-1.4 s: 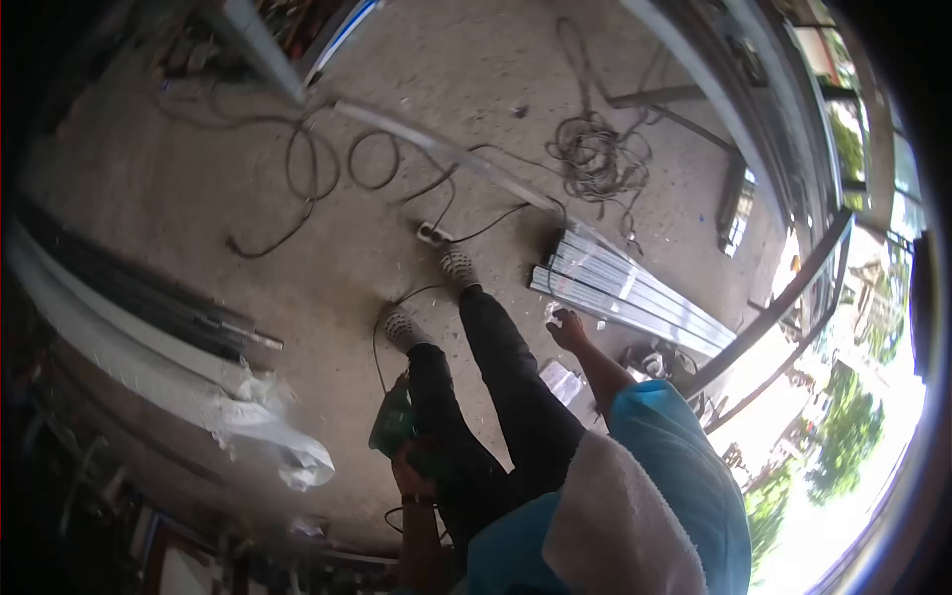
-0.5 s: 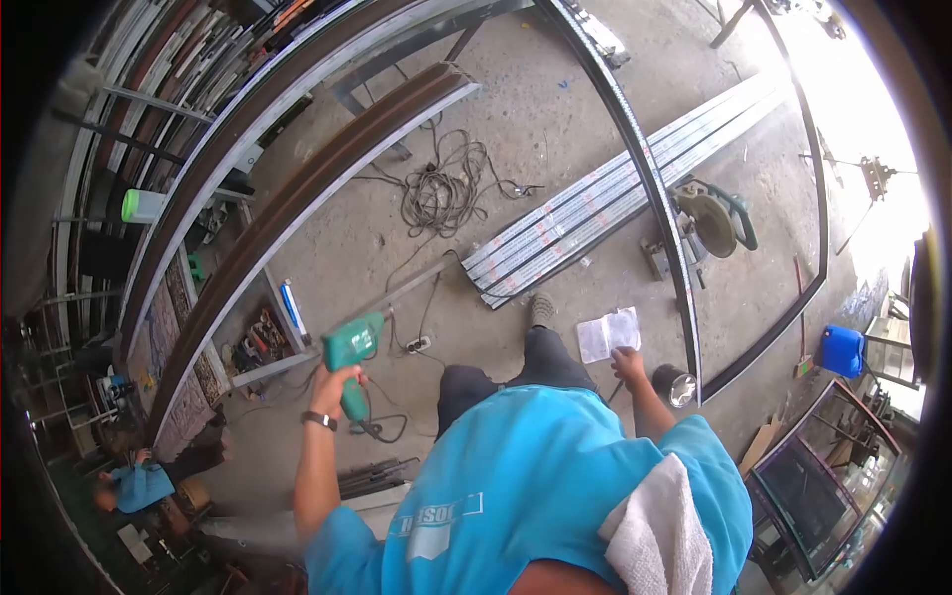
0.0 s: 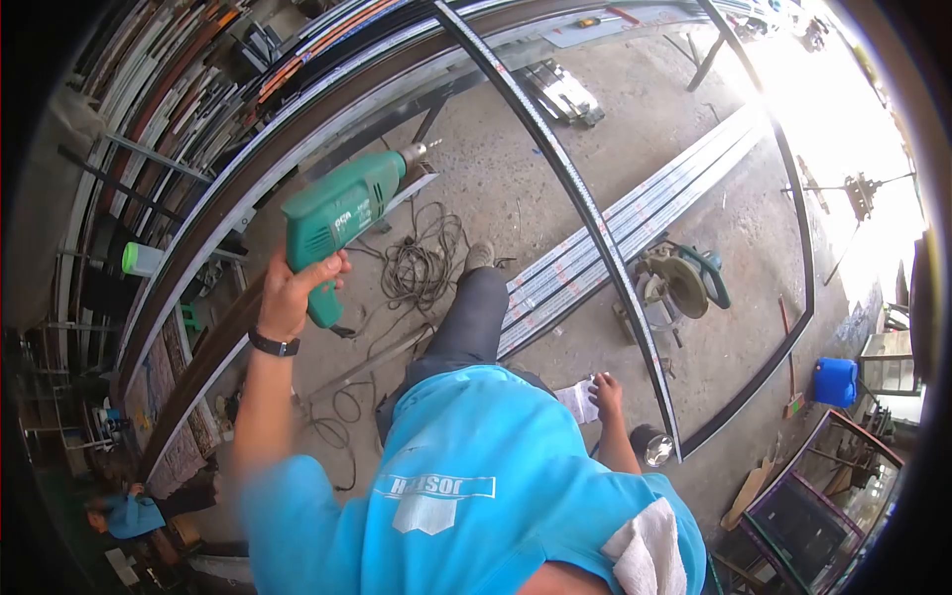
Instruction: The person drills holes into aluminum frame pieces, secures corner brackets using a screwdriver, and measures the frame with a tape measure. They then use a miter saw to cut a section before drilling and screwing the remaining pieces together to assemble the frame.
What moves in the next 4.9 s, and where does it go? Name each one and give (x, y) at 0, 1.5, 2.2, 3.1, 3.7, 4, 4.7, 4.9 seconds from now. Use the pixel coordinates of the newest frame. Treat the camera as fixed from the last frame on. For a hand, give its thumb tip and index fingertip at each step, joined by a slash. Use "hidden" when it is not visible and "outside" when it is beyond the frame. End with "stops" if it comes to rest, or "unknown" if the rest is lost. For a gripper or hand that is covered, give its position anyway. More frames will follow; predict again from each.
green electric drill: (339, 211) hidden (452, 225) (345, 168) (331, 191) (326, 196) (280, 112) (302, 82)
black-framed glasses: hidden (500, 267) (513, 217) (268, 97) (171, 265) hidden hidden hidden
left hand: (334, 259)/(333, 234) (449, 244)/(441, 246) (456, 233)/(453, 230) (347, 185)/(337, 175) (343, 194)/(327, 209) (339, 199)/(322, 214) (275, 124)/(290, 124) (274, 94)/(306, 93)
right hand: (597, 373)/(596, 373) (510, 267)/(510, 269) (514, 238)/(514, 230) (303, 75)/(298, 74) (164, 246)/(153, 240) (208, 237)/(199, 241) (415, 8)/(421, 7) outside

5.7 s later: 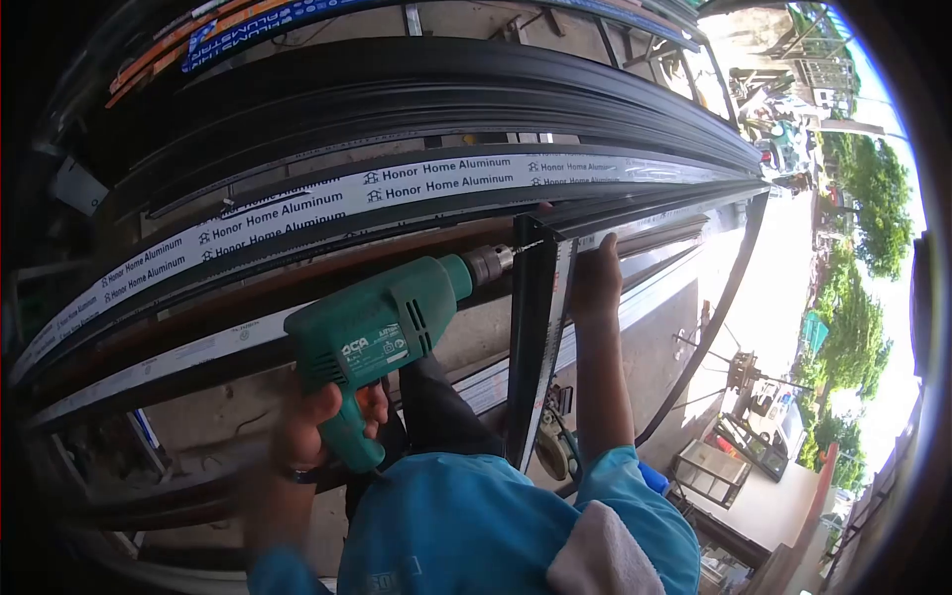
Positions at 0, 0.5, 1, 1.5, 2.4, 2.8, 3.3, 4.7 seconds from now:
green electric drill: (372, 327) (392, 330) (393, 331) (401, 328) (420, 337) (425, 346) (419, 339) (414, 338)
left hand: (324, 389)/(369, 360) (342, 387)/(371, 354) (340, 380)/(372, 350) (348, 370)/(380, 348) (389, 393)/(387, 337) (384, 391)/(391, 350) (382, 366)/(400, 381) (367, 387)/(394, 366)
right hand: (609, 233)/(568, 204) (589, 235)/(553, 201) (595, 215)/(558, 200) (590, 211)/(563, 201) (591, 221)/(569, 204) (606, 226)/(565, 201) (594, 219)/(569, 204) (595, 217)/(565, 199)

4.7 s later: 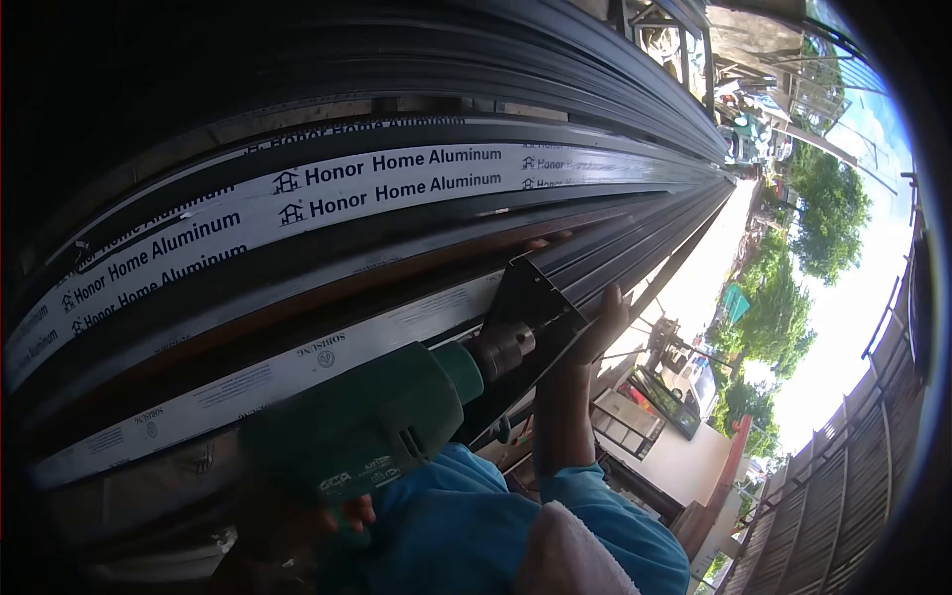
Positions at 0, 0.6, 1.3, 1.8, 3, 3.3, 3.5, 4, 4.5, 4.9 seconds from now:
green electric drill: (360, 424) (347, 444) (342, 440) (356, 437) (348, 436) (237, 578) outside (242, 80) (287, 63) (273, 56)
left hand: (323, 516)/(338, 454) (322, 526)/(327, 458) (290, 581)/(245, 471) (330, 529)/(338, 472) (309, 534)/(339, 468) outside/(272, 583) outside (241, 202)/(270, 45) (264, 151)/(295, 27) (240, 150)/(261, 31)
right hand: (620, 286)/(572, 231) (619, 286)/(557, 233) (616, 284)/(560, 236) (614, 280)/(560, 233) (614, 279)/(554, 238) (617, 288)/(564, 232) (607, 298)/(563, 261) (585, 409)/(580, 381) (632, 276)/(630, 276) (650, 229)/(651, 228)

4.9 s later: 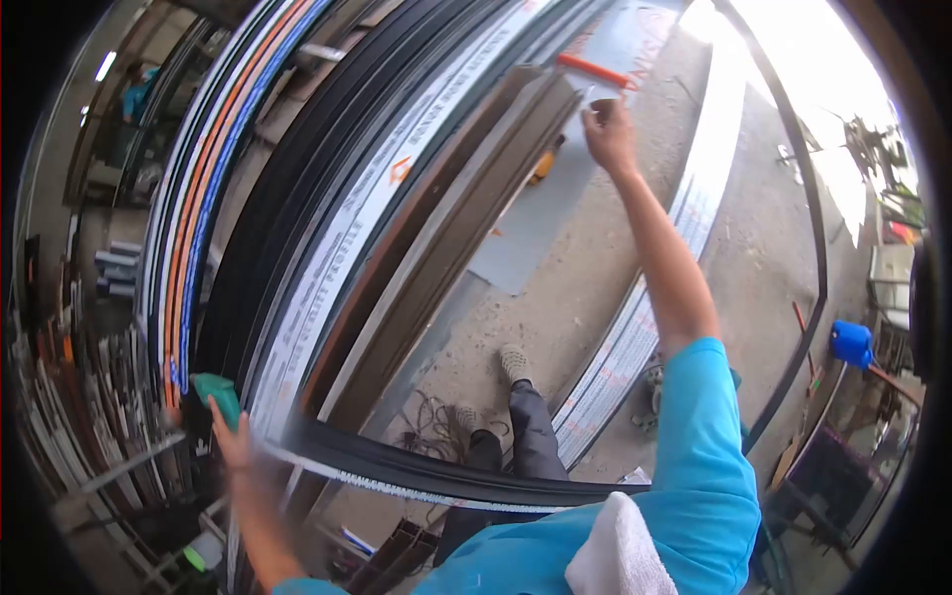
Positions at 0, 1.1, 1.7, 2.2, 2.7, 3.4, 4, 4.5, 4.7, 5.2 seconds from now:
yellow and black screwdriver: (546, 161) (565, 140) (600, 32) (602, 27) (673, 227) (355, 586) (298, 556) (277, 526) (275, 516) (267, 502)
left hand: (241, 417)/(208, 396) (242, 416)/(207, 409) (238, 423)/(206, 408) (235, 423)/(204, 408) (190, 460)/(177, 459) outside/(345, 580) (298, 572)/(284, 560) (281, 540)/(265, 528) (276, 530)/(262, 516) (268, 517)/(256, 501)
right hand: (586, 109)/(596, 103) (556, 157)/(580, 152) (592, 40)/(590, 31) (588, 35)/(597, 34) (640, 227)/(634, 211) (299, 566)/(293, 545) (288, 497)/(283, 492) (282, 462)/(279, 455) (287, 450)/(284, 441) (289, 444)/(282, 433)

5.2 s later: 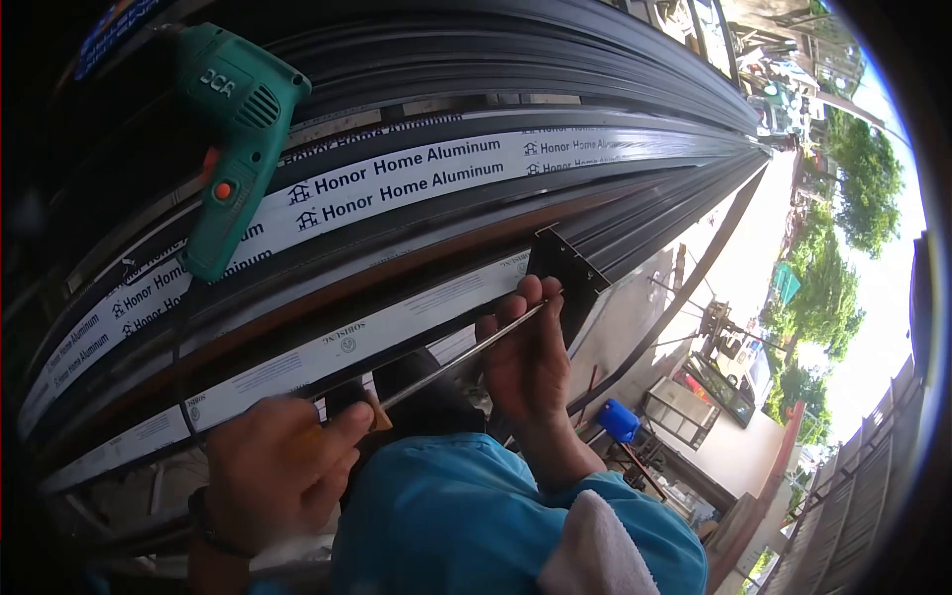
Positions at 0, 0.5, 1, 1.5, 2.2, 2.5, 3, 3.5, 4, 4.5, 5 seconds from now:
yellow and black screwdriver: (372, 412) (398, 393) (398, 392) (413, 399) (415, 412) (419, 419) (406, 417) (393, 404) (389, 410) (406, 432) (389, 388)
left hand: (330, 450)/(358, 414) (369, 441)/(385, 383) (379, 421)/(372, 368) (393, 429)/(400, 384) (389, 447)/(413, 374) (384, 437)/(431, 404) (383, 435)/(391, 377) (373, 433)/(407, 404) (358, 434)/(361, 392) (377, 433)/(390, 405) (362, 426)/(372, 395)
right hand: (565, 304)/(550, 280) (588, 297)/(585, 269) (612, 387)/(605, 358) (619, 281)/(592, 278) (624, 290)/(628, 271) (628, 290)/(627, 269) (621, 299)/(627, 275) (606, 297)/(616, 275) (602, 305)/(614, 267) (540, 317)/(555, 295) (539, 311)/(552, 292)

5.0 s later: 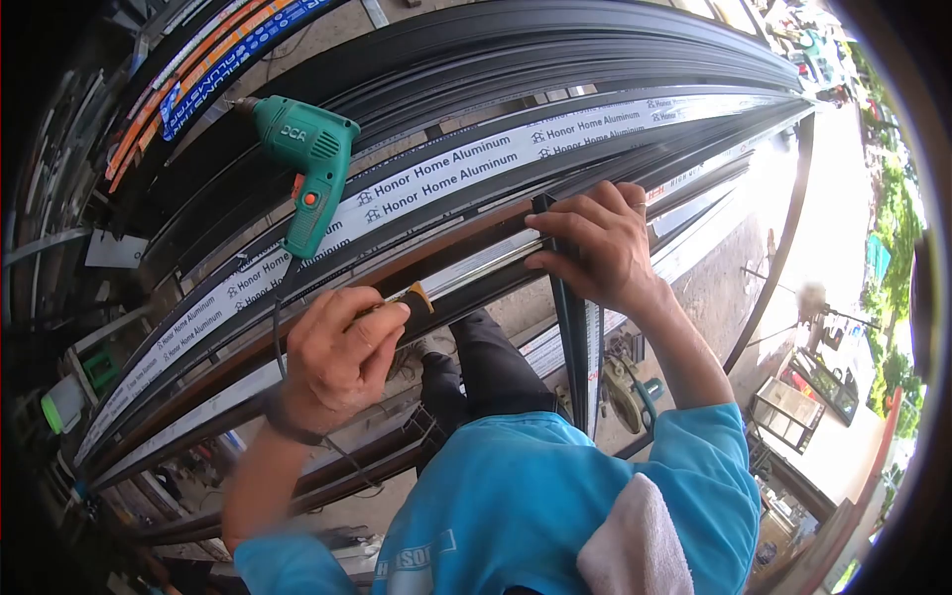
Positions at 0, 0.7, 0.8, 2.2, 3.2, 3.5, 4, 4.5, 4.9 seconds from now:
yellow and black screwdriver: (412, 302) (411, 298) (406, 301) (422, 324) (421, 318) (419, 305) (420, 318) (421, 307) (421, 301)
left hand: (396, 335)/(395, 301) (389, 327)/(389, 303) (380, 321)/(387, 292) (406, 352)/(409, 305) (401, 335)/(415, 302) (395, 331)/(410, 296) (405, 346)/(402, 294) (398, 340)/(413, 304) (388, 324)/(408, 301)
right hand: (537, 251)/(544, 233) (546, 256)/(555, 202) (599, 253)/(596, 194) (612, 195)/(601, 173) (611, 197)/(600, 182) (617, 204)/(605, 186) (618, 206)/(606, 186) (616, 204)/(601, 184) (615, 207)/(598, 186)

